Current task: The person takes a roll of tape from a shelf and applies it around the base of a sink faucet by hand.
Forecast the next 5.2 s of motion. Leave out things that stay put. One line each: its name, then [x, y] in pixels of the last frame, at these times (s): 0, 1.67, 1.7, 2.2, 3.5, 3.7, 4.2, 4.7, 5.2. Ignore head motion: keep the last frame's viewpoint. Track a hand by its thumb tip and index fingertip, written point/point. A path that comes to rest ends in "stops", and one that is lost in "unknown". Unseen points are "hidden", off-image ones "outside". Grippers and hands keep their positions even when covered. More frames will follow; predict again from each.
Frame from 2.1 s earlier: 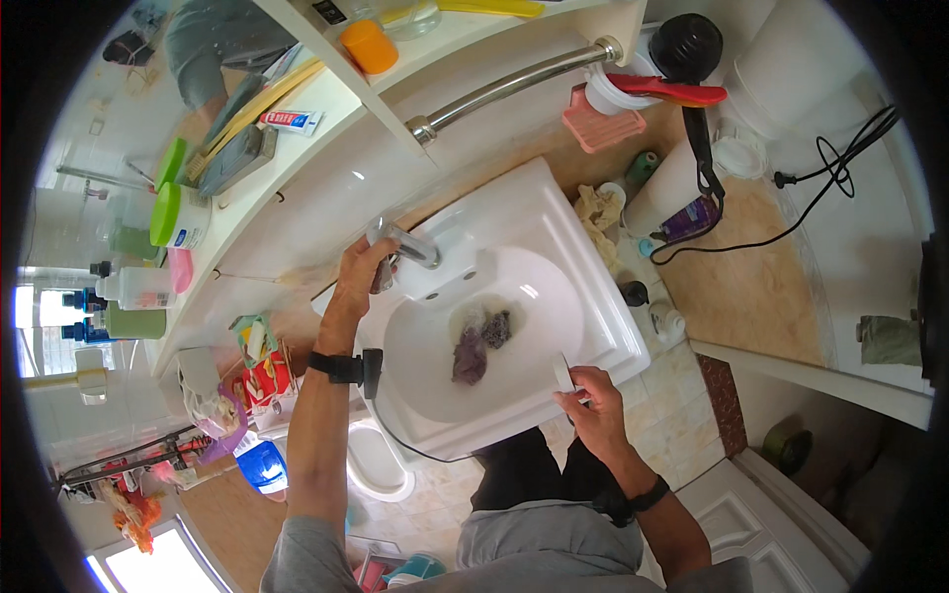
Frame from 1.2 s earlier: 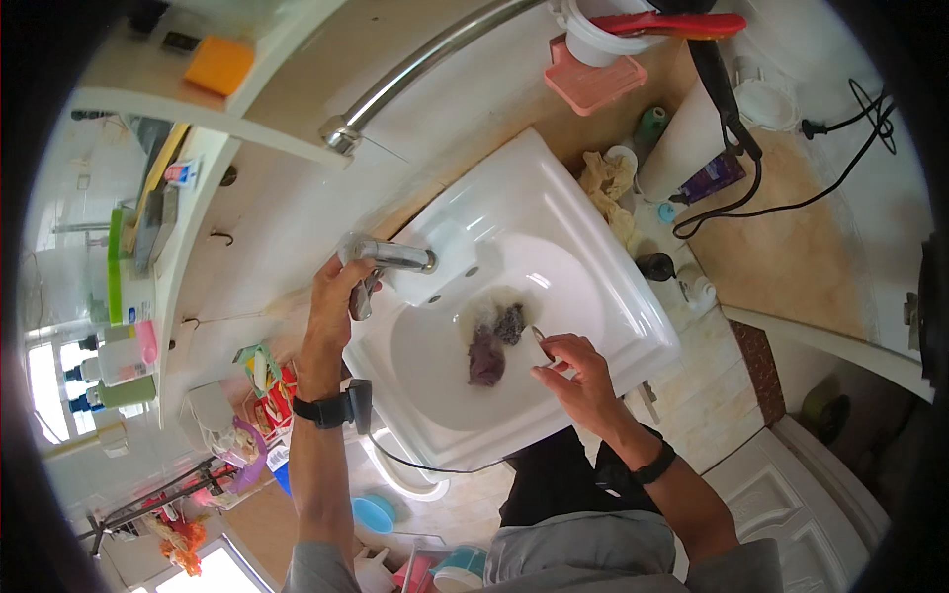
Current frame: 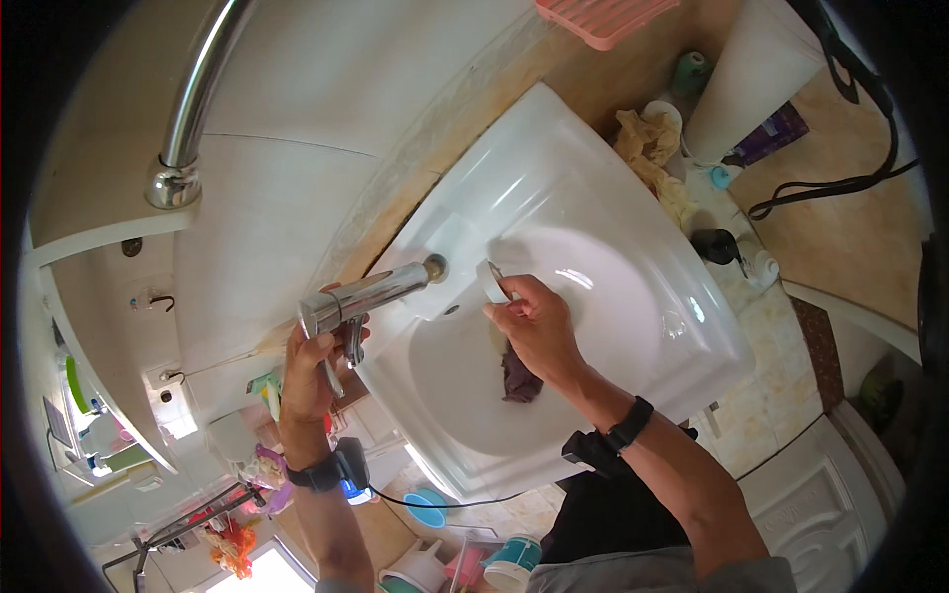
roll of clear tape: [494, 283] [459, 236] stops
chrome faucet: [356, 299] [358, 296] [355, 296] [353, 279] [370, 265] [363, 264] [362, 264] stops
left hand: [327, 333]/[338, 285] [330, 329]/[344, 285] [327, 324]/[343, 283] [328, 293]/[351, 273] [371, 277]/[384, 263] [365, 268]/[379, 258] [356, 268]/[374, 259] [330, 275]/[353, 261] [327, 279]/[351, 264]
right hand: [491, 304]/[495, 290] [474, 262]/[462, 246] [474, 261]/[462, 245] [476, 284]/[465, 275] [485, 283]/[464, 269] [488, 283]/[464, 268] [481, 289]/[457, 274] [474, 290]/[457, 269] [458, 327]/[444, 295]

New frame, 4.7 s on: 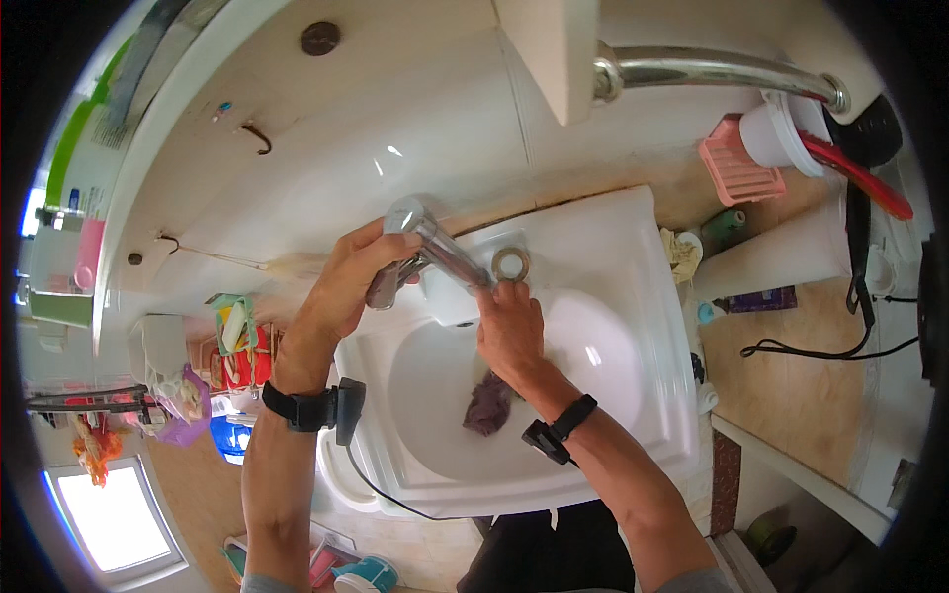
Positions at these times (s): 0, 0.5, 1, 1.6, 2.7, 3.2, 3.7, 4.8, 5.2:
chrome faucet: [430, 243] [432, 243] [436, 238] [433, 243] [419, 267] [412, 270] [401, 276] [400, 270] [397, 258]
left hand: [410, 234]/[425, 233] [408, 237]/[419, 235] [421, 228]/[433, 228] [412, 247]/[424, 236] [390, 281]/[400, 251] [366, 282]/[390, 253] [386, 316]/[401, 298] [455, 269]/[448, 259] [449, 255]/[441, 251]
right hand: [488, 314]/[483, 289] [456, 341]/[459, 306] [469, 334]/[476, 304] [476, 298]/[481, 280] [456, 302]/[452, 289] [467, 274]/[447, 276] [464, 276]/[448, 279] [466, 292]/[450, 294] [474, 309]/[475, 292]

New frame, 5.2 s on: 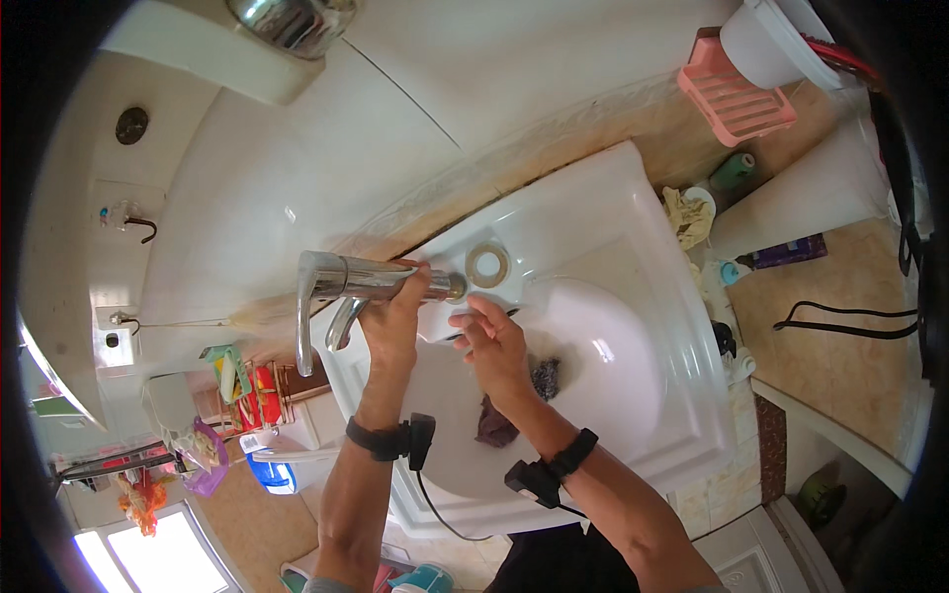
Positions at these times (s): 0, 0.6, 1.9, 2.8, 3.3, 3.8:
right hand: [465, 317]/[466, 297] [447, 321]/[458, 296] [447, 320]/[469, 289] [465, 293]/[467, 284] stops

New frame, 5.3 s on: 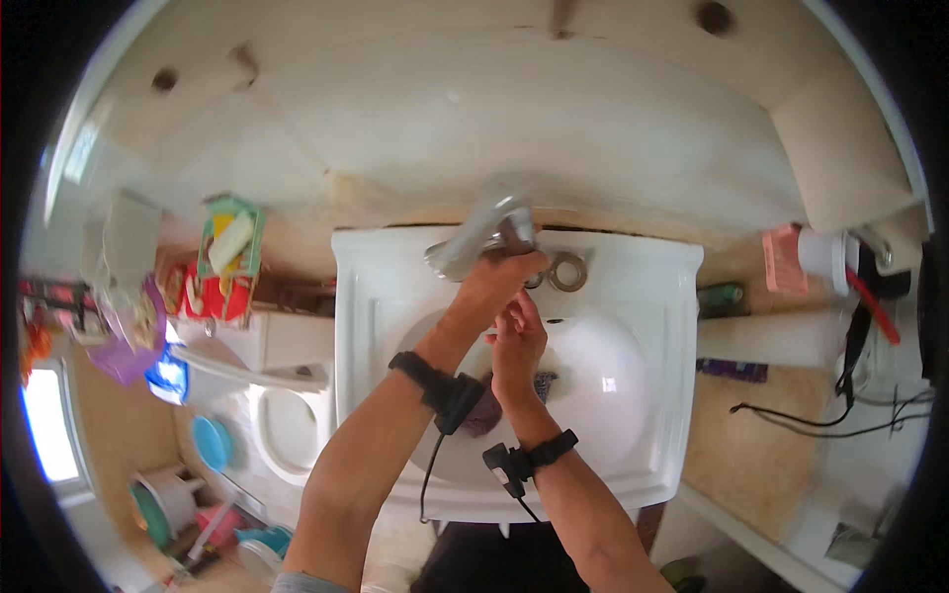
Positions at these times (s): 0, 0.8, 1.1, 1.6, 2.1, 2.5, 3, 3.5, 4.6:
chrome faucet: [500, 227] [517, 235] [497, 239] [480, 235] [470, 237] [467, 236] [471, 236] [480, 236] [472, 235]
left hand: [542, 257]/[534, 234] [553, 252]/[545, 238] [542, 258]/[535, 239] [522, 254]/[514, 229] [500, 252]/[497, 225] [495, 249]/[490, 220] [497, 247]/[490, 223] [501, 245]/[496, 224] [496, 239]/[490, 225]
right hand: [501, 302]/[503, 291] [551, 319]/[553, 289] [555, 319]/[550, 277] [521, 294]/[524, 271] [497, 294]/[507, 265] [491, 300]/[499, 270] [495, 297]/[502, 272] [493, 309]/[516, 273] [498, 325]/[510, 287]

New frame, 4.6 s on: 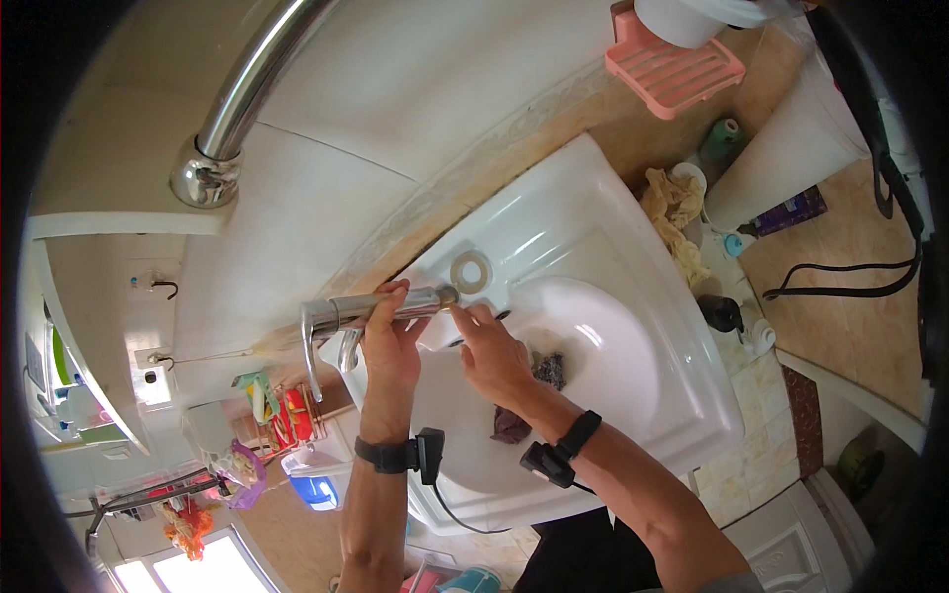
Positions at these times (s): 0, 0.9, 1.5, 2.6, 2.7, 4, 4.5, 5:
roll of clear tape: [470, 271] [470, 271] [472, 271] [491, 335] [492, 336] [513, 301] [501, 292] [496, 282]
left hand: [396, 290]/[393, 279] [401, 296]/[399, 282] [407, 290]/[404, 280] [457, 338]/[459, 308] [461, 340]/[464, 309] [467, 333]/[470, 332] [462, 331]/[464, 330] [458, 322]/[458, 319]
right hand: [466, 345]/[457, 307] [478, 336]/[470, 306] [490, 299]/[481, 284] [519, 353]/[506, 337] [522, 353]/[507, 338] [532, 324]/[530, 309] [520, 312]/[519, 298] [520, 309]/[510, 298]

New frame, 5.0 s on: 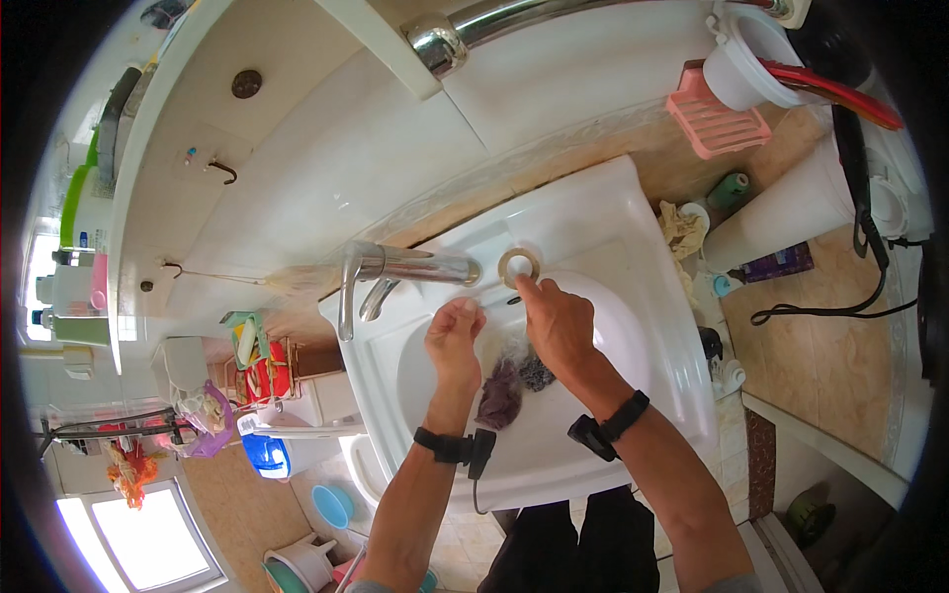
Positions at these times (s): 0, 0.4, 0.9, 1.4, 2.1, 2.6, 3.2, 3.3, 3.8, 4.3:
roll of clear tape: [519, 267] [515, 266] [510, 266] [506, 266] [496, 255] [496, 252] [493, 250] stops
left hand: [469, 300]/[468, 297] [470, 308]/[462, 292] [489, 309]/[481, 304] [482, 306]/[475, 303] [457, 292]/[455, 291] [456, 287]/[455, 287] [455, 286]/[451, 286] [455, 286]/[451, 285] [452, 285]/[451, 287] [445, 286]/[446, 288]
right hand: [532, 297]/[526, 285] [526, 295]/[521, 283] [519, 295]/[516, 279] [514, 299]/[513, 281] [508, 283]/[503, 272] [502, 276]/[502, 269] stops

